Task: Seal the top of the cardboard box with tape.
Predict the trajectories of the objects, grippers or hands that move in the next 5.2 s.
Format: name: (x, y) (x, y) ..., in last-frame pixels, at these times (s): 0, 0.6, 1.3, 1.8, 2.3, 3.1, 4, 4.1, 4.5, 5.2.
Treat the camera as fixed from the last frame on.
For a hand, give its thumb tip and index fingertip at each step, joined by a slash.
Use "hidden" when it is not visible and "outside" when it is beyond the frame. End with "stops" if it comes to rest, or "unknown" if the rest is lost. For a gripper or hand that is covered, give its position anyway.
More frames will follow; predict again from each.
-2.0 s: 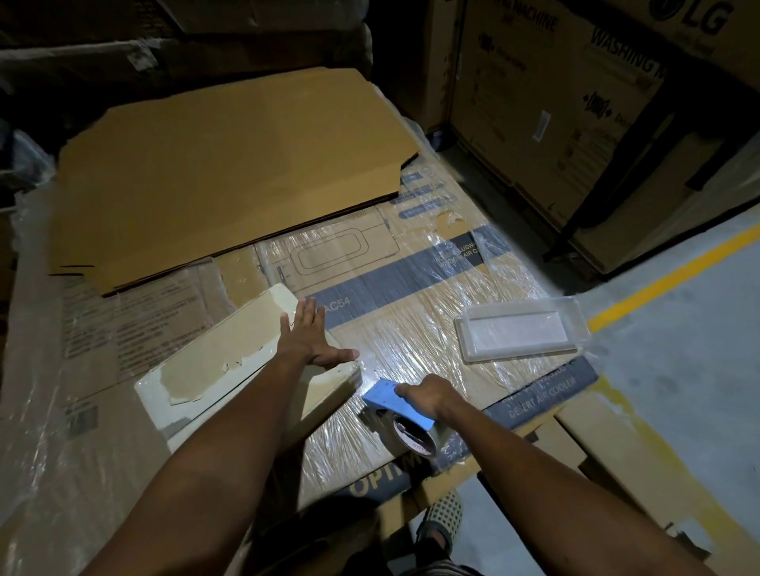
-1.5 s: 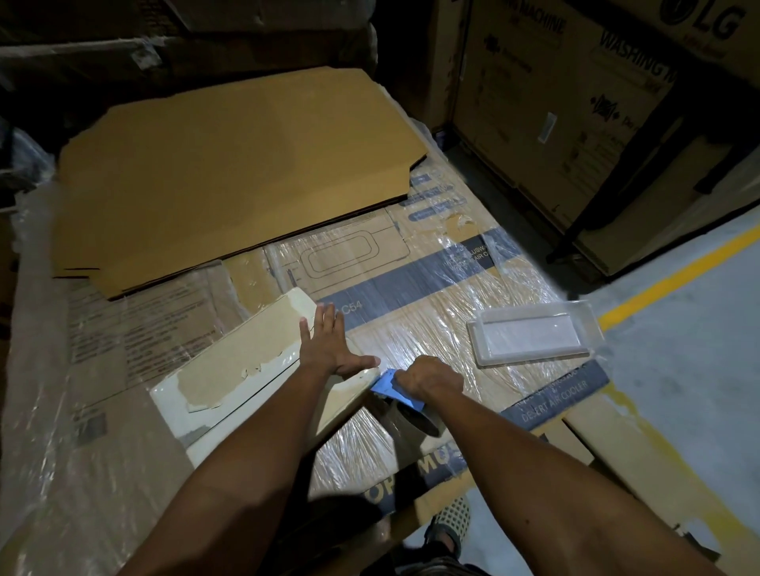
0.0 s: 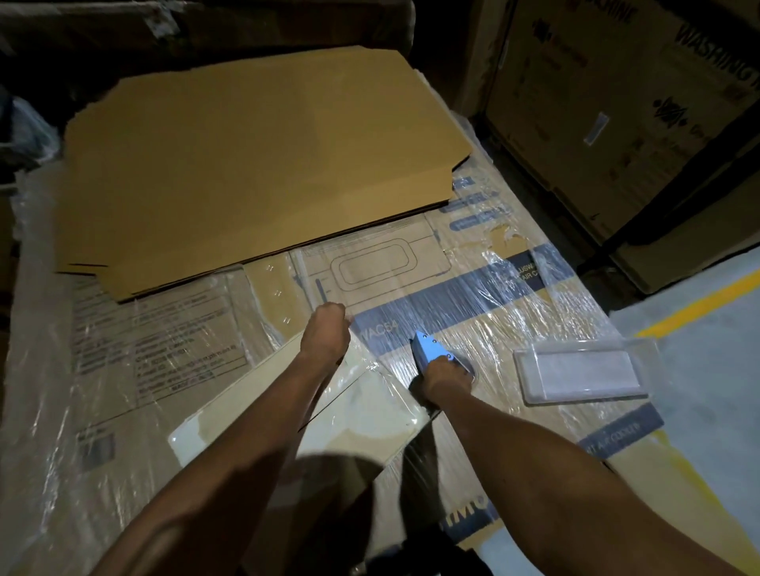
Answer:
white cardboard box with large torn patches: (306, 422) (306, 422) (306, 422) (306, 422) (301, 425) (302, 422) (290, 456) (280, 478) outside outside
left hand: (345, 314)/(340, 323) (349, 313)/(344, 322) (352, 323)/(338, 302) (350, 325)/(335, 305) (352, 324)/(332, 310) (330, 348)/(297, 322) (233, 529)/(198, 555) (217, 574)/outside outside outside
right hand: (424, 379)/(438, 369) (441, 380)/(448, 379) (413, 415)/(427, 406) (411, 416)/(415, 404) (409, 424)/(420, 407) (395, 419)/(394, 368) (336, 413)/(350, 375) (314, 443)/(326, 404) outside outside

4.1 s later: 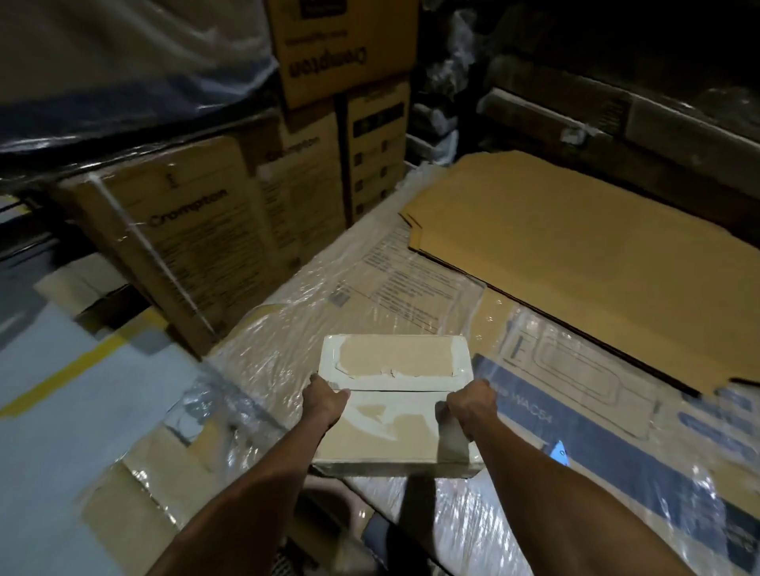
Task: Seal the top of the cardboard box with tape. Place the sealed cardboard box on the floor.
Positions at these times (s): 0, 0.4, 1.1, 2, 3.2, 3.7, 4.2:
white cardboard box with large torn patches: (397, 399) (247, 415) (37, 514) (123, 495) (89, 484) (89, 484) hidden
left hand: (342, 392)/(314, 385) (180, 435)/(155, 442) outside (80, 541)/(72, 541) (9, 471)/(9, 453) (167, 443)/(181, 416) outside
right hand: (441, 398)/(465, 392) (283, 401)/(309, 381) (92, 457)/(112, 440) (161, 461)/(172, 443) (59, 458)/(97, 429) (195, 465)/(242, 448) outside

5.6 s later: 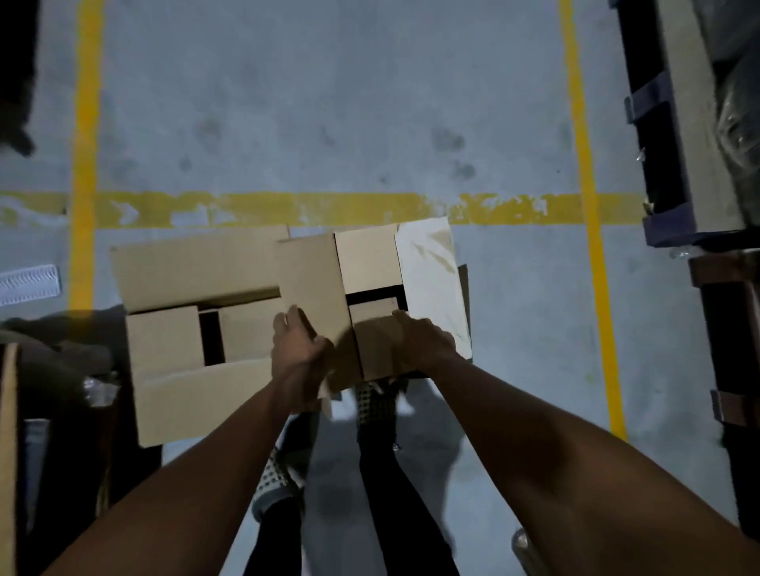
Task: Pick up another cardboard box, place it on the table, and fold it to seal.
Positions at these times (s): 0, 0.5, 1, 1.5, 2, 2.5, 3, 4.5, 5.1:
white cardboard box with small torn patch: (375, 304) (386, 300) (418, 290) outside hidden hidden hidden hidden hidden
left hand: (321, 343)/(294, 311) (321, 324)/(309, 327) (345, 301)/(339, 315) outside/(5, 453) unknown
right hand: (404, 342)/(395, 310) (422, 310)/(410, 295) (472, 290)/(465, 280) (330, 362)/(328, 337) unknown

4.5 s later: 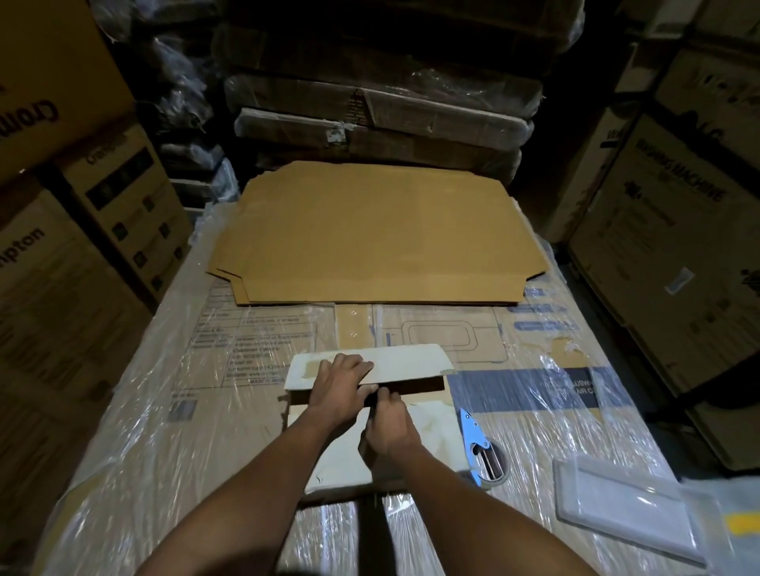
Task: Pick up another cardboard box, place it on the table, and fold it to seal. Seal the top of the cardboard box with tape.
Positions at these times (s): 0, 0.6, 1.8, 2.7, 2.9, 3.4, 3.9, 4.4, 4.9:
blue tape dispenser: (480, 449) (480, 449) (476, 439) (407, 359) (383, 376) (365, 403) (353, 405) (348, 393) (404, 385)
left hand: (372, 378)/(372, 359) (382, 410)/(374, 399) (461, 407)/(442, 379) (358, 429)/(365, 412) (336, 423)/(339, 423) (318, 370)/(345, 387) (319, 398)/(330, 392) (312, 386)/(318, 383) (265, 406)/(261, 406)
right hand: (371, 410)/(378, 390) (398, 416)/(399, 399) (478, 452)/(478, 457) (408, 346)/(424, 370) (381, 359)/(408, 379) (350, 386)/(373, 396) (344, 395)/(361, 406) (328, 369)/(367, 384) (374, 371)/(415, 377)

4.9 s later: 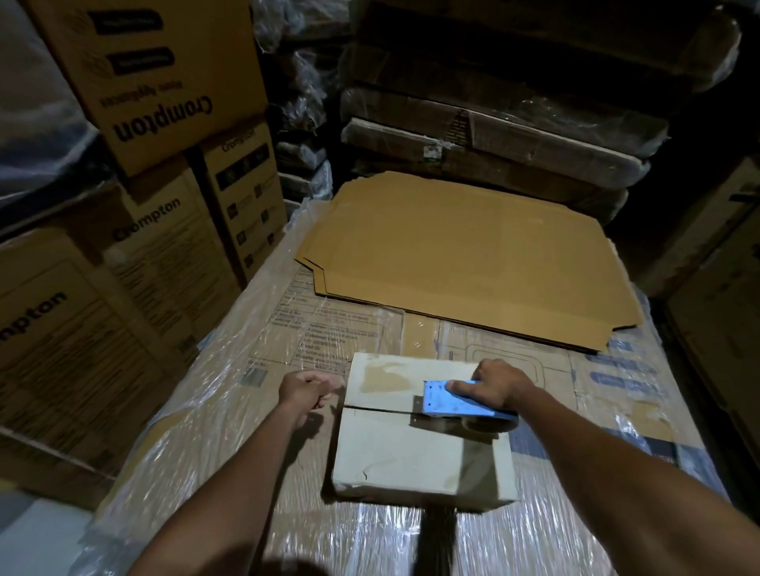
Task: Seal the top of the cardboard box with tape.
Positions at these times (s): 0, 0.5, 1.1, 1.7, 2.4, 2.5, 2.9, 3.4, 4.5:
blue tape dispenser: (467, 406) (447, 414) (440, 416) (434, 418) (459, 424) (497, 436) (495, 443) (524, 441) (591, 474)
white cardboard box with small torn patch: (425, 426) (425, 426) (425, 426) (422, 427) (414, 426) (415, 428) (409, 426) (409, 426) (414, 421)
left hand: (329, 391)/(326, 390) (331, 407)/(328, 404) (346, 397)/(328, 406) (360, 399)/(345, 396) (368, 391)/(333, 372) (369, 392)/(333, 372) (439, 434)/(413, 399) (440, 438)/(415, 400) (503, 495)/(492, 423)
right hand: (442, 383)/(481, 401) (428, 394)/(463, 401) (424, 396)/(457, 399) (415, 398)/(446, 399) (446, 406)/(481, 413) (471, 414)/(507, 424) (473, 424)/(507, 432) (506, 422)/(540, 438) (556, 446)/(594, 472)

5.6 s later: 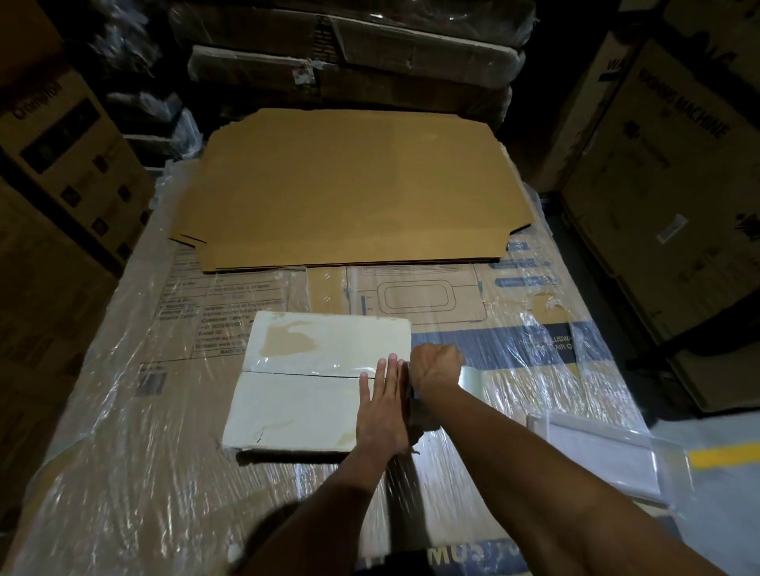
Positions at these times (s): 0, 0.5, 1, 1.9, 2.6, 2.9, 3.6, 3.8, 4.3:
blue tape dispenser: (463, 386) (447, 420) (441, 410) (414, 439) stops
white cardboard box with small torn patch: (323, 382) (327, 383) (327, 384) (325, 388) (313, 391) (318, 388) (328, 397) (325, 399) (323, 407)
left hand: (421, 421)/(397, 359) (418, 450)/(406, 375) (390, 409)/(393, 381) (279, 389)/(258, 354) (268, 406)/(256, 376) (273, 401)/(276, 371) (292, 408)/(242, 382) (287, 405)/(255, 338) (311, 398)/(314, 328)
right hand: (426, 368)/(432, 373) (422, 413)/(428, 414) (438, 409)/(445, 413) (339, 402)/(372, 370) (328, 413)/(367, 369) (368, 418)/(404, 367) (383, 398)/(400, 400) (384, 406)/(402, 394) (381, 411)/(412, 405)

